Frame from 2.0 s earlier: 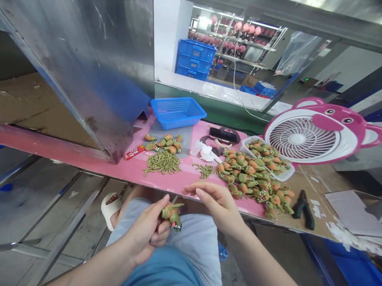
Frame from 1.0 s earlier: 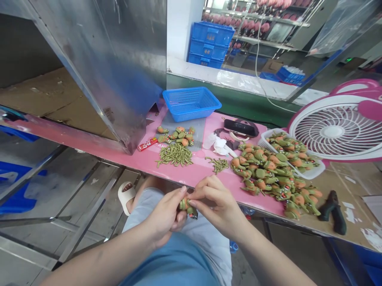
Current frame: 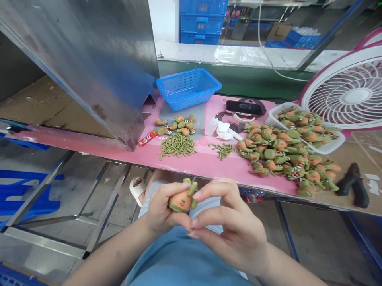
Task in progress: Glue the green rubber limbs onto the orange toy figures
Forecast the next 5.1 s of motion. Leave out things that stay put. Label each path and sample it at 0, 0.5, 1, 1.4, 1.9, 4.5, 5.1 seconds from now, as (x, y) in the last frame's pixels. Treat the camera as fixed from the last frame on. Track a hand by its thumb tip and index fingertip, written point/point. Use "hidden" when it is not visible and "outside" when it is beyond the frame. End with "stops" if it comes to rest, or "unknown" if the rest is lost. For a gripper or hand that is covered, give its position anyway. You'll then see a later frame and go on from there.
orange and green toy figure: (161, 122) (161, 122) (161, 122) (161, 122) (161, 122) hidden (168, 139)
left hand: (200, 224)/(185, 188) (194, 233)/(190, 182) (194, 230)/(194, 182) (195, 231)/(193, 183) (193, 227)/(191, 184) (165, 125)/(162, 123) (173, 141)/(164, 127)
right hand: (194, 224)/(193, 228) (195, 219)/(193, 230) (196, 217)/(196, 228) (197, 215)/(200, 229) (197, 222)/(200, 218) unknown

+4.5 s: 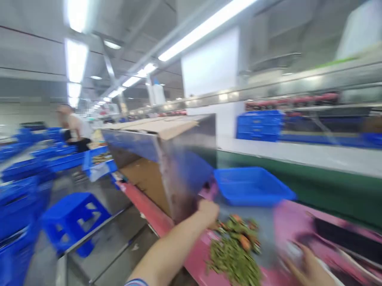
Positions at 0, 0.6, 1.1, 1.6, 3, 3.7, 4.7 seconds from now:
orange and green toy figure: hidden (221, 243) outside outside outside outside outside
left hand: (219, 215)/(216, 210) (229, 252)/(220, 223) outside outside outside outside outside

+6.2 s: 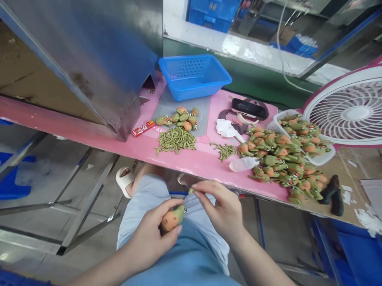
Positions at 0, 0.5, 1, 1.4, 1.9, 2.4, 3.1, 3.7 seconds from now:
orange and green toy figure: (173, 218) (187, 252) (191, 267) (192, 274) (192, 269) (200, 229) (204, 235) (204, 237)
long green rubber limb: (191, 191) (192, 242) (195, 258) (195, 265) (195, 260) (205, 240) (214, 253) (216, 257)
left hand: (177, 228)/(183, 205) (195, 274)/(190, 249) outside/(197, 262) outside/(197, 268) outside/(197, 264) (192, 230)/(213, 214) (202, 240)/(220, 209) (210, 264)/(216, 208)
right hand: (198, 191)/(192, 190) (204, 238)/(195, 247) (207, 250)/(197, 263) (205, 259)/(195, 267) (208, 257)/(195, 265) (210, 241)/(207, 239) (220, 227)/(208, 212) (220, 235)/(213, 224)

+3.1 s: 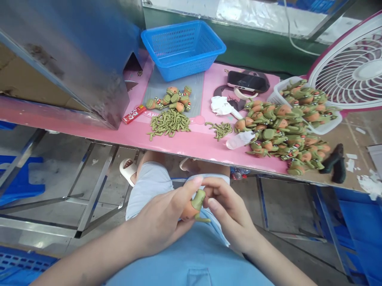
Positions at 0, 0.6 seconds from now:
left hand: (193, 211)/(205, 179) (200, 230)/(202, 179)
right hand: (209, 197)/(198, 185) (208, 204)/(202, 195)

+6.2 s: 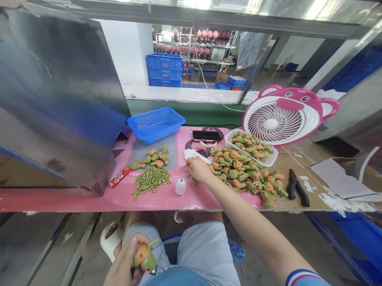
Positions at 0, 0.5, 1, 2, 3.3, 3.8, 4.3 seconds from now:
orange and green toy figure: (144, 257) (168, 258) (171, 262) (167, 258) (236, 182) (254, 163) hidden
left hand: (140, 230)/(146, 249) (165, 237)/(168, 252) (168, 238)/(168, 260) (164, 236)/(168, 250) (184, 223)/(168, 197) unknown
right hand: (186, 165)/(187, 166) (176, 242)/(169, 249) (176, 245)/(170, 253) (169, 245)/(173, 240) (244, 193)/(238, 191) (253, 161)/(256, 166) (239, 181)/(237, 179)

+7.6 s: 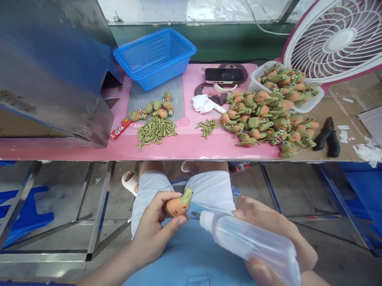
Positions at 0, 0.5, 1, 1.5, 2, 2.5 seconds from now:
orange and green toy figure: (178, 205) (179, 205) (177, 202) (150, 178) (149, 190) (143, 194)
translucent glue bottle: hidden hidden (240, 222) (225, 139) (220, 137) (220, 137)
left hand: (182, 215)/(180, 197) (183, 212)/(179, 197) (181, 210)/(180, 196) (154, 179)/(149, 174) (152, 189)/(150, 185) (146, 196)/(145, 190)

